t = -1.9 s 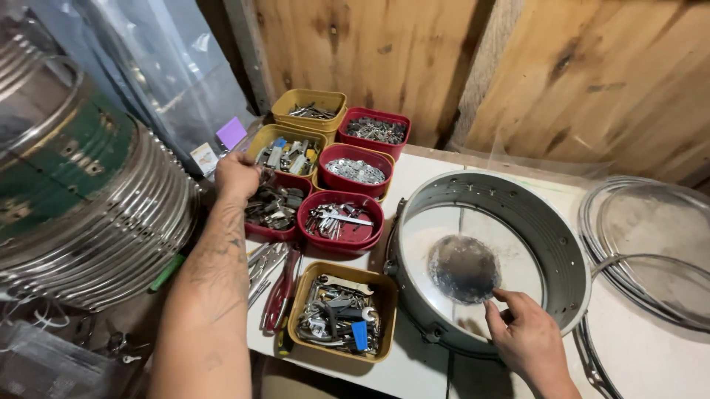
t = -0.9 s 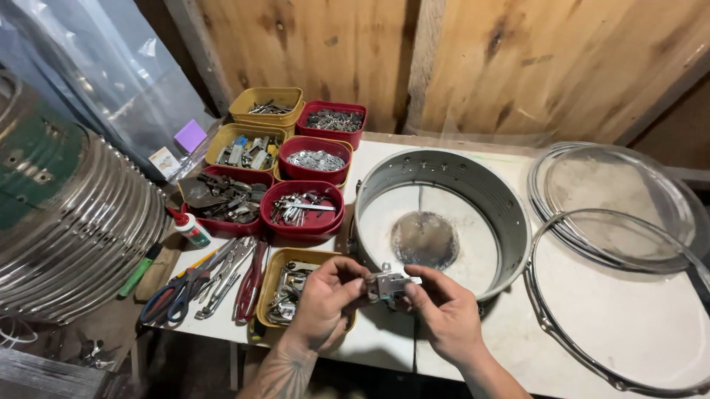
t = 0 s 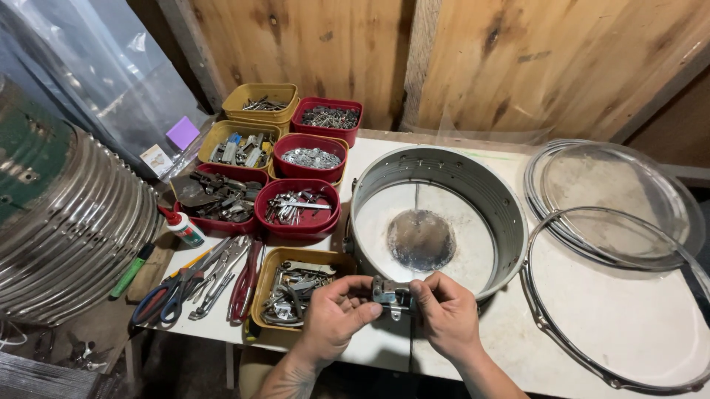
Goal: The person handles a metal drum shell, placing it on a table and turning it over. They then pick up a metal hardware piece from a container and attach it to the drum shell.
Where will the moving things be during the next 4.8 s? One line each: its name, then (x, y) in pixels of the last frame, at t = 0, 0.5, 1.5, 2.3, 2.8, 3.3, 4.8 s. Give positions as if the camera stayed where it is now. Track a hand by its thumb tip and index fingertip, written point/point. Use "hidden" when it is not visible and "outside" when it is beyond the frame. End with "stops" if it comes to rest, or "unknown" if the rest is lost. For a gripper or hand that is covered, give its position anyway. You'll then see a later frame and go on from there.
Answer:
small chrome snare strainer: (393, 296) (388, 294) (196, 166) (207, 168) stops
metal snare strainer with long lever: hidden hidden hidden (239, 197) (227, 175) (305, 245) (387, 283)
left hand: (380, 309)/(377, 284) (377, 310)/(370, 280) (219, 170)/(208, 168) (234, 210)/(233, 185) (218, 171)/(220, 157) (292, 229)/(315, 217) (346, 269)/(388, 272)
right hand: (414, 281)/(426, 304) (410, 291)/(407, 293) (442, 268)/(446, 253) (446, 269)/(445, 259) (443, 268)/(443, 259) (431, 272)/(432, 263) (420, 258)/(414, 263)

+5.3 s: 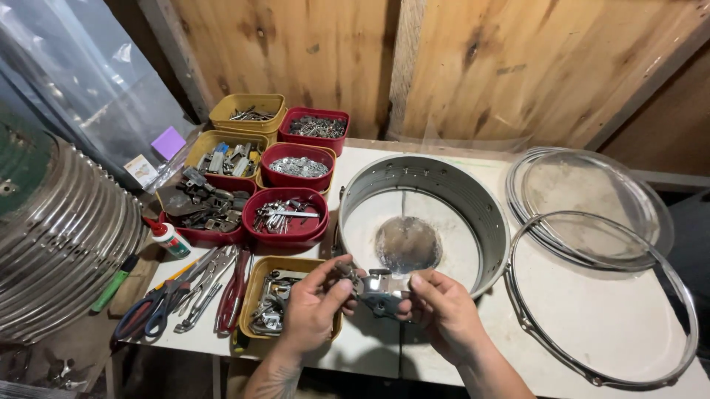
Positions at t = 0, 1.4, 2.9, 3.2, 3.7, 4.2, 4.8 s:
metal snare strainer with long lever: (380, 288) (394, 306) (387, 322) (386, 319) (397, 314) stops
left hand: (348, 285)/(350, 258) (365, 306)/(364, 279) (349, 308)/(364, 286) (349, 305)/(359, 280) (364, 316)/(363, 301) (361, 312)/(343, 338) (359, 314)/(364, 302)
right hand: (413, 280)/(408, 282) (406, 323)/(400, 291) (392, 332)/(390, 307) (398, 333)/(389, 303) (393, 335)/(399, 293) (396, 336)/(397, 300) (407, 323)/(399, 313)

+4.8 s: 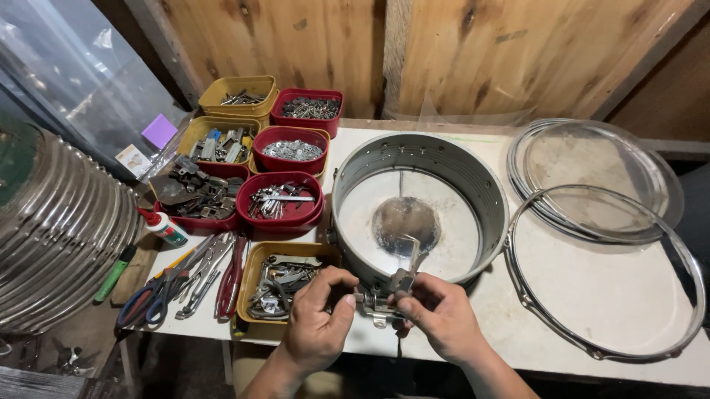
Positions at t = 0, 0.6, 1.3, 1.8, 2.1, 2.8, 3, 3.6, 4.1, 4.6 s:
left hand: (350, 297)/(355, 284) (354, 290)/(357, 271) (352, 293)/(357, 270) (354, 289)/(361, 273) (356, 300)/(361, 280) (361, 304)/(363, 290) (365, 307)/(369, 296) (367, 305)/(367, 288) (367, 295)/(368, 279) (363, 291)/(366, 279)
right hand: (399, 305)/(392, 294) (401, 305)/(390, 291) (399, 304)/(392, 292) (399, 305)/(391, 290) (403, 301)/(394, 287) (407, 300)/(397, 285) stops

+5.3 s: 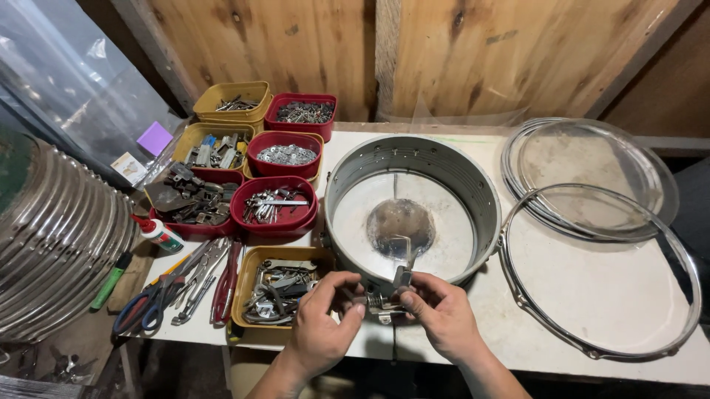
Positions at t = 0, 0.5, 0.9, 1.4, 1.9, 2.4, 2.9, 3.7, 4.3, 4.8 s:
right hand: (404, 295)/(398, 280) (405, 299)/(396, 285) (402, 310)/(395, 288) (397, 322)/(394, 286) (396, 321)/(396, 288) (394, 320)/(393, 290) (394, 320)/(394, 287) (399, 322)/(397, 287) stops

